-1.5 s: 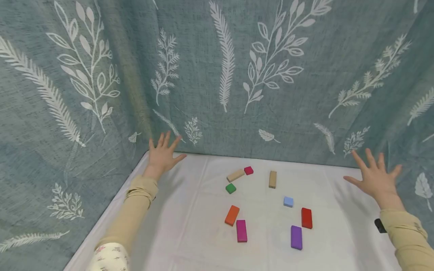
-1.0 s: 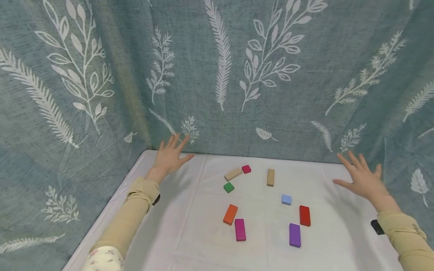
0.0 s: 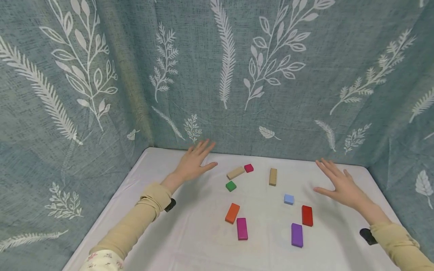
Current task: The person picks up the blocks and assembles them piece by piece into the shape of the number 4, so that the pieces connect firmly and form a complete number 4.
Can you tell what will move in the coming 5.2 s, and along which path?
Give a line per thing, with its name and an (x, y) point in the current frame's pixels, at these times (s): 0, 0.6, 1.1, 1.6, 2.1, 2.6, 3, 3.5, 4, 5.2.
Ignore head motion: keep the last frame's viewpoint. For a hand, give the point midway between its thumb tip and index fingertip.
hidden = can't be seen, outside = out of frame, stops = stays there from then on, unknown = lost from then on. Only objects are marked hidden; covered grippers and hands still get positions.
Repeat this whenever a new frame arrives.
magenta rectangular block: (242, 229) (242, 229) (242, 229) (242, 229) (242, 229) (242, 229) (243, 229) (242, 229) (245, 225) (254, 214)
purple rectangular block: (297, 235) (297, 235) (297, 235) (297, 235) (297, 235) (297, 235) (298, 234) (297, 234) (296, 233) (292, 217)
left hand: (207, 152) (217, 161) (231, 174) (239, 192) (238, 212) (237, 222) (236, 226) (235, 226) (238, 222) (246, 212)
right hand: (303, 174) (290, 183) (282, 191) (279, 202) (280, 214) (282, 228) (284, 230) (285, 231) (283, 231) (280, 216)

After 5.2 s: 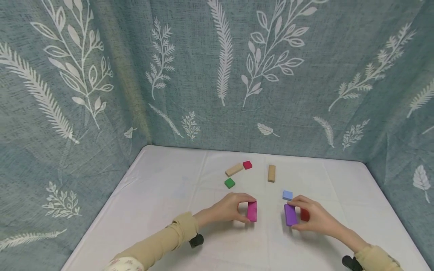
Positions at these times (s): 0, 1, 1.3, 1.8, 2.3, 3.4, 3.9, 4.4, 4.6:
magenta rectangular block: (252, 212) (265, 209) stops
purple rectangular block: (290, 215) (288, 216) (287, 216) (285, 216) (282, 217) (271, 227) (269, 228) stops
left hand: (244, 209) (256, 206) stops
right hand: (278, 213) (275, 214) (275, 214) (273, 214) (269, 216) (257, 224) stops

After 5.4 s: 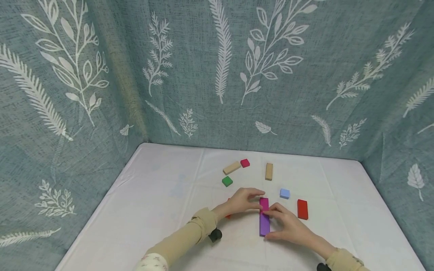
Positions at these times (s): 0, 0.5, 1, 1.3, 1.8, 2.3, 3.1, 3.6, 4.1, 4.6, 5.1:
left hand: (254, 199) (257, 209) (257, 215) stops
right hand: (253, 222) (259, 216) (264, 208) (265, 205) (270, 199) (275, 190) (276, 192) (276, 193) (276, 193) (276, 189) (271, 186)

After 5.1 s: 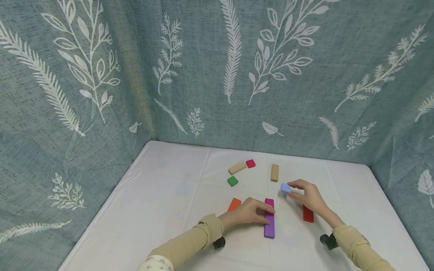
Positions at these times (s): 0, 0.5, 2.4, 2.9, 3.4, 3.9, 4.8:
light blue square block: (286, 188) (279, 185) (269, 194) stops
right hand: (277, 187) (270, 185) (262, 192) (261, 193) (262, 193) (267, 189) (279, 184)

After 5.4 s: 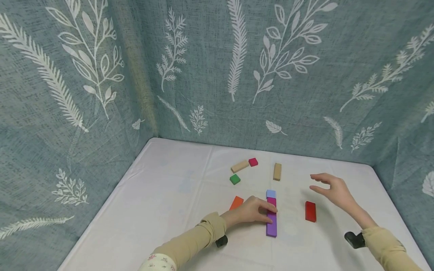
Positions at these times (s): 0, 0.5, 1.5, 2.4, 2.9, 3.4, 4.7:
red rectangular block: (311, 212) (311, 212) (311, 212) (304, 210) (302, 205) (303, 190) (295, 179)
right hand: (299, 180) (307, 182) (299, 201) (296, 206) (297, 202) (298, 189) (290, 179)

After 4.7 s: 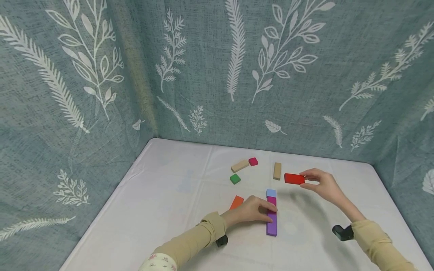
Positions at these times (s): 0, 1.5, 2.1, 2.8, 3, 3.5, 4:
red rectangular block: (294, 178) (285, 196) stops
right hand: (289, 178) (278, 195) (278, 195) (277, 194) (277, 194) (277, 190) (276, 180)

